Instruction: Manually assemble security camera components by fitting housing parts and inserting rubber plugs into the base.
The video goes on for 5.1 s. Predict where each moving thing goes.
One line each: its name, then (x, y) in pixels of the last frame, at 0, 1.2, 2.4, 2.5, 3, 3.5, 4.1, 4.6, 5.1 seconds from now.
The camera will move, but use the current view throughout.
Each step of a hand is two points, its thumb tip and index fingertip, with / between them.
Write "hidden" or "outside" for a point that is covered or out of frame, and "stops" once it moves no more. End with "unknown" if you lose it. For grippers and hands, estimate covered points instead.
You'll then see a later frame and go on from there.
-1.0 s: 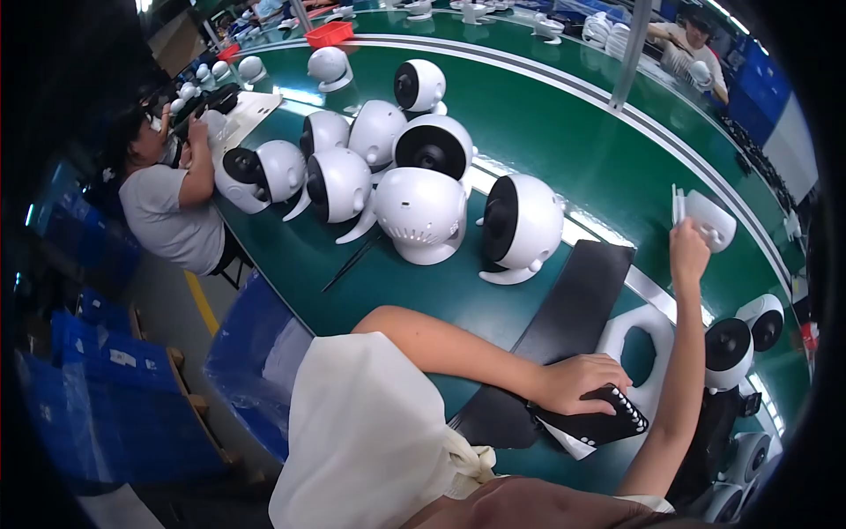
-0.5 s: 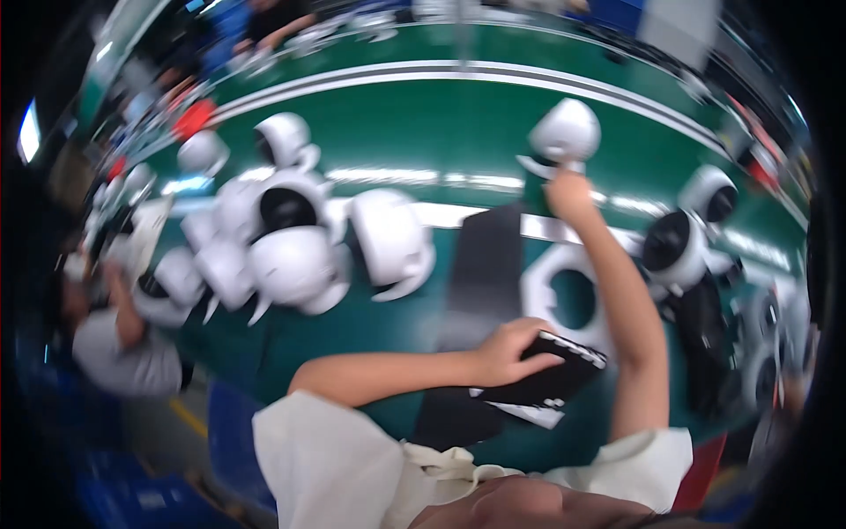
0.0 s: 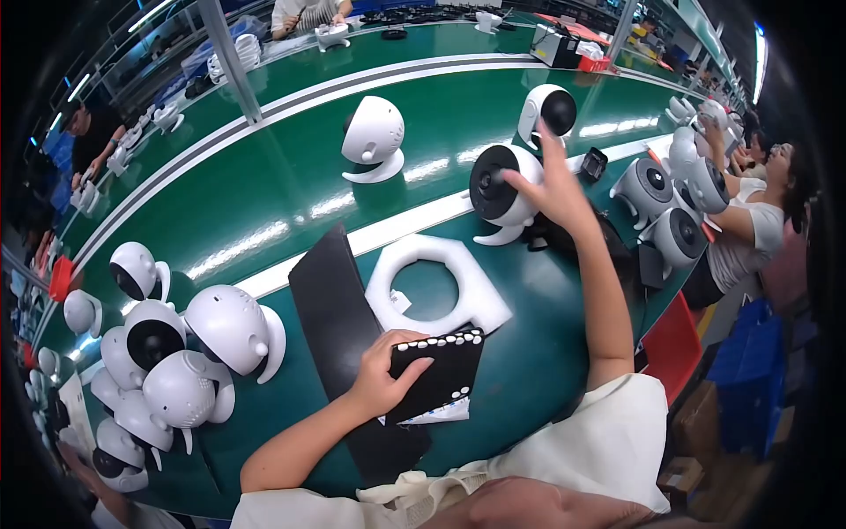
white security camera: (505, 188) (419, 281) (410, 286) stops
black sheet of rubber pads: (436, 374) (448, 399) (400, 404) (402, 402) (406, 403) (434, 374) (437, 369) (434, 370) (425, 382)
small black rubber pad: hidden hidden hidden hidden hidden hidden (380, 292) (372, 293) (351, 277)
small black rubber pad: hidden hidden hidden hidden hidden hidden (360, 247) (358, 265) (372, 258)
left hand: (423, 362)/(417, 347) (436, 408)/(430, 395) (398, 386)/(390, 377) (399, 388)/(391, 377) (398, 371)/(379, 366) (419, 384)/(402, 383) (414, 387)/(407, 376) (414, 376)/(398, 374) (412, 381)/(401, 381)
right hand: (503, 169)/(519, 135) (442, 219)/(429, 231) (417, 389)/(384, 377) (419, 392)/(377, 376) (402, 356)/(388, 346) (414, 293)/(400, 235) (394, 283)/(367, 245) (383, 287)/(363, 259) (396, 326)/(359, 291)

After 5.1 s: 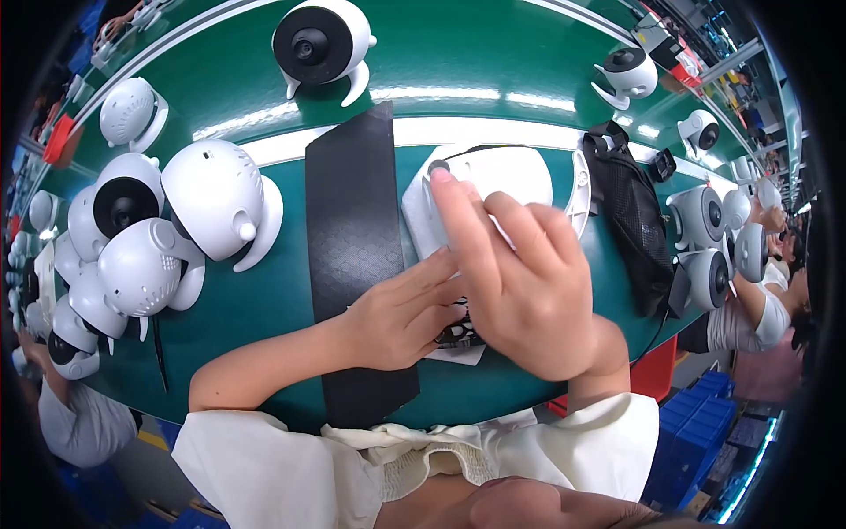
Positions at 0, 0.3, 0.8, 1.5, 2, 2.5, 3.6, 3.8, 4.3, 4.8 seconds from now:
white security camera: (505, 192) (505, 192) (505, 192) (505, 192) (505, 192) (505, 192) (497, 209) (492, 207) (503, 205) (503, 205)
white security camera: (321, 44) (321, 44) (321, 44) (321, 44) (321, 44) (321, 44) (321, 44) (321, 44) (541, 59) (553, 60)
black sheet of rubber pads: (460, 324) (473, 311) (462, 316) (462, 320) (457, 323) (460, 321) stops
small black rubber pad: (439, 167) (439, 203) stops
small black rubber pad: (480, 153) (492, 153) (565, 172) (564, 178) (558, 177) (563, 182) stops
left hand: (444, 317)/(433, 314) (432, 325)/(440, 308) (415, 334)/(433, 313) (414, 327)/(430, 310) (407, 328)/(424, 311) (414, 324)/(426, 310) (434, 338)/(442, 313) (437, 338)/(439, 312) (434, 335)/(443, 311) (428, 331)/(439, 309)
right hand: (473, 250)/(455, 188) (528, 283)/(513, 166) (590, 181)/(578, 168) (584, 178)/(579, 173) (578, 206)/(576, 192) (586, 229)/(585, 216) (459, 233)/(465, 173) (466, 241)/(464, 196) (576, 83)/(573, 84) (550, 93)/(558, 95)

